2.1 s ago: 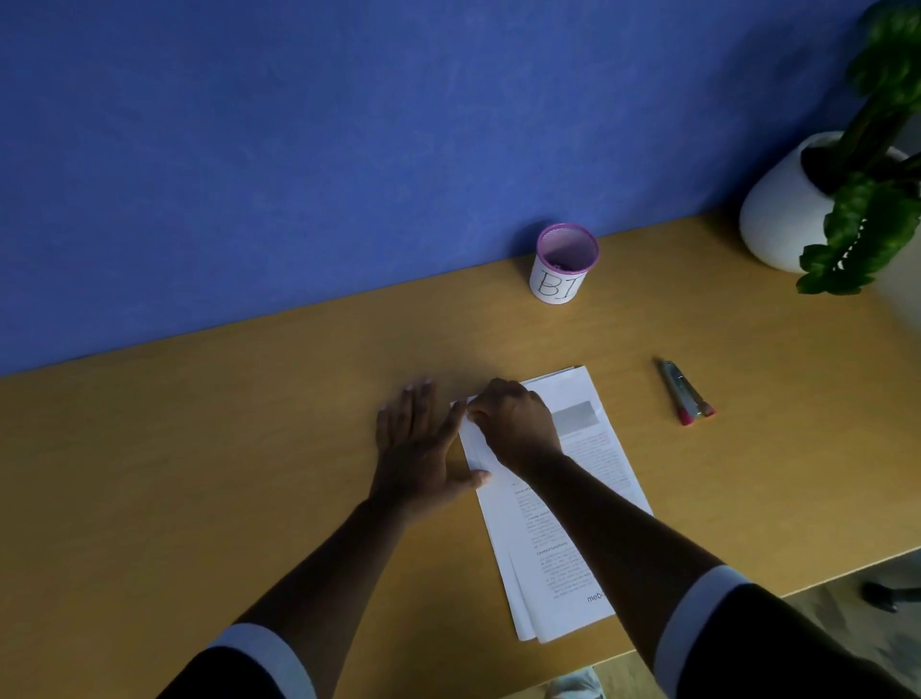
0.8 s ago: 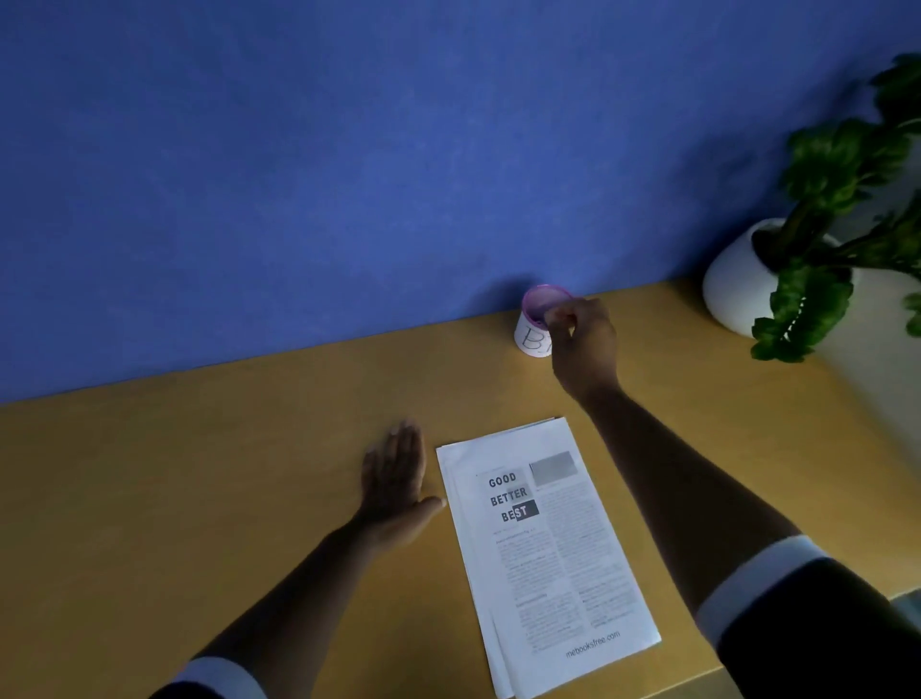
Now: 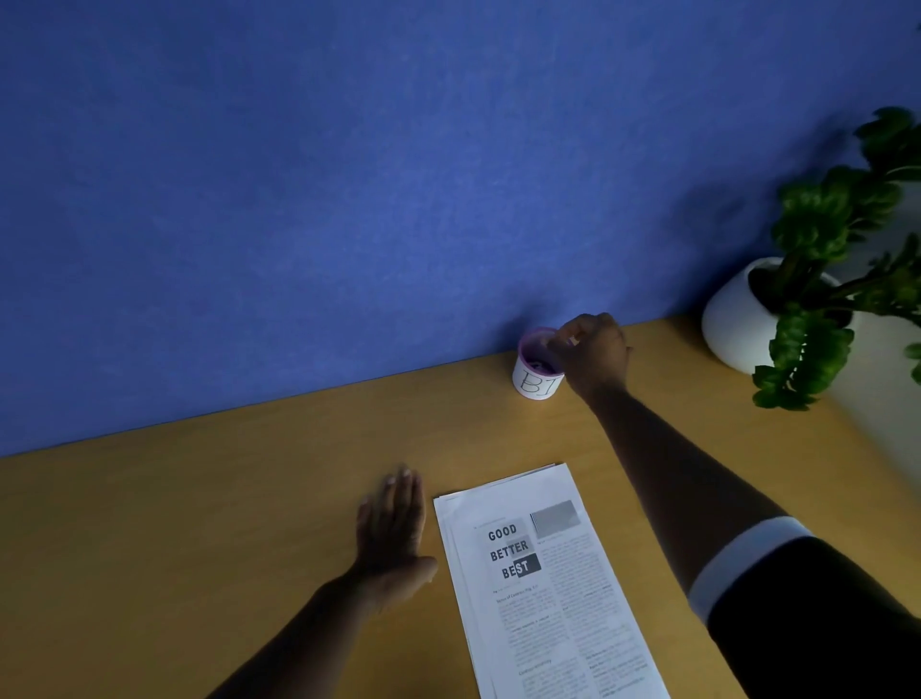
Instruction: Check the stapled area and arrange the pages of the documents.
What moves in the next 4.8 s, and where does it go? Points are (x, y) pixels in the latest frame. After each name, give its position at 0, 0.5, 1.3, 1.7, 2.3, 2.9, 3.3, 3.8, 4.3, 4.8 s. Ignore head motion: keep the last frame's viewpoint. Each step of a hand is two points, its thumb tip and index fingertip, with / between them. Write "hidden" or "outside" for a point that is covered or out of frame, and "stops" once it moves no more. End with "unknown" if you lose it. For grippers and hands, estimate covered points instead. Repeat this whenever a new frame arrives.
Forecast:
stack of printed white pages: (544, 601) (544, 601) (545, 604) (543, 598) (535, 525) (532, 549) (541, 544) (541, 539) (536, 550) (557, 585)
left hand: (422, 569)/(412, 474) (422, 558)/(418, 475) (456, 526)/(445, 507) (474, 545)/(490, 554) (435, 517)/(456, 507) (439, 544)/(451, 520) (457, 539)/(473, 541) (456, 547)/(471, 532) (442, 537)/(468, 532) (474, 527)/(498, 526)
right hand: (553, 336)/(565, 340) (541, 586)/(556, 532) (520, 670)/(534, 588) (595, 571)/(648, 525) (630, 530)/(635, 546) (615, 577)/(647, 531) (629, 564)/(633, 556) (618, 566)/(625, 568) (623, 573)/(653, 525) (546, 498)/(521, 433)

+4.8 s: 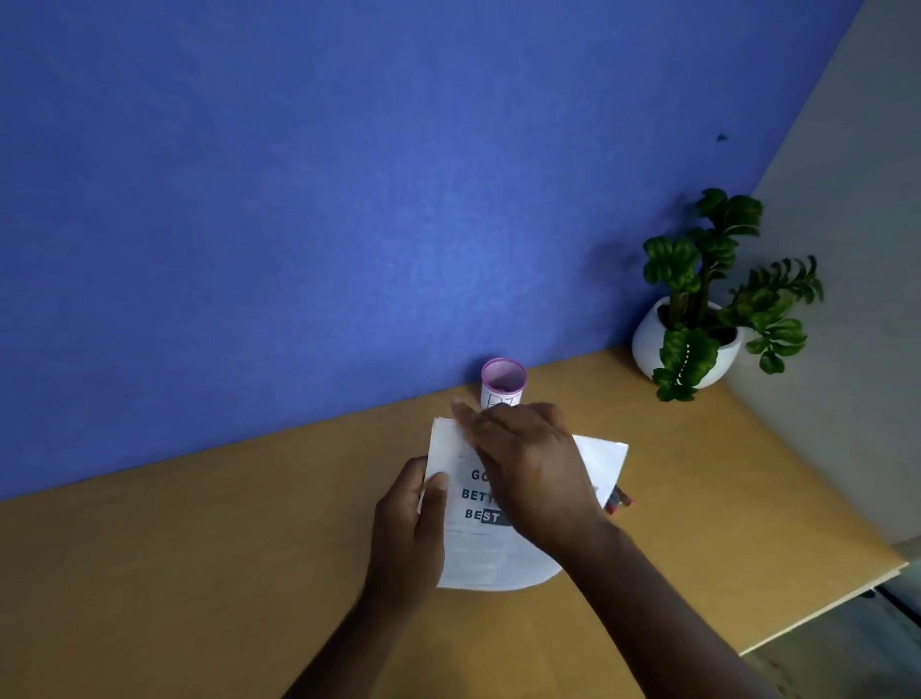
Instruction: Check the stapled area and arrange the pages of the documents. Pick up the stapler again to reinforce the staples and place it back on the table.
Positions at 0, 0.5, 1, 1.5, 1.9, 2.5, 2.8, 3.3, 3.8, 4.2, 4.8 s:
stack of printed white pages: (501, 519) (488, 511) (487, 505) (491, 509) (484, 516) (482, 518) (480, 517) (483, 518) (463, 552) (462, 555) (470, 552)
silver and pink stapler: (617, 497) (617, 497) (617, 497) (617, 497) (617, 497) (603, 474) (598, 442) (538, 395) (506, 428) stops
left hand: (437, 473)/(454, 473) (434, 445)/(435, 396) (440, 436)/(443, 394) (445, 432)/(460, 401) (433, 438)/(452, 440) (433, 441)/(442, 436) (429, 442)/(445, 437) (444, 456)/(457, 451) (437, 469)/(451, 461) (444, 469)/(451, 460) (452, 465)/(459, 466)
right hand: (485, 448)/(463, 401) (480, 413)/(458, 427) (490, 397)/(469, 401) (495, 405)/(475, 411) (604, 389)/(594, 387) (597, 480)/(605, 471) (594, 445)/(594, 456) (528, 401)/(531, 379) (502, 433)/(503, 404) (495, 442)/(497, 424) (496, 437)/(498, 421)

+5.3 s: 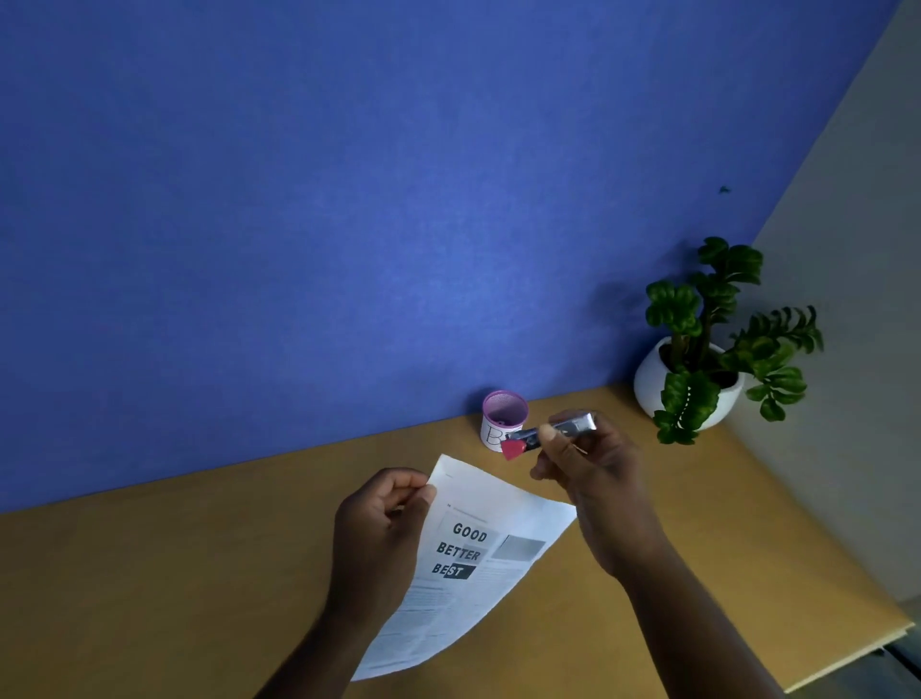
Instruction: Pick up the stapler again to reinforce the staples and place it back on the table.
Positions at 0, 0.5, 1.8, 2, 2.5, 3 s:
stack of printed white pages: (458, 571) (429, 536) (418, 528) (422, 520) (427, 507) (427, 506)
silver and pink stapler: (548, 434) (589, 437) (550, 499) (553, 506) stops
left hand: (423, 491)/(430, 490) (393, 450)/(396, 447) (355, 471)/(356, 467) (362, 462)/(364, 459) (379, 485)/(363, 458) (400, 544)/(399, 491)
right hand: (539, 429)/(547, 432) (590, 444)/(587, 437) (527, 516)/(549, 494) (447, 552)/(456, 516) (434, 552)/(442, 506) (439, 551)/(452, 497)

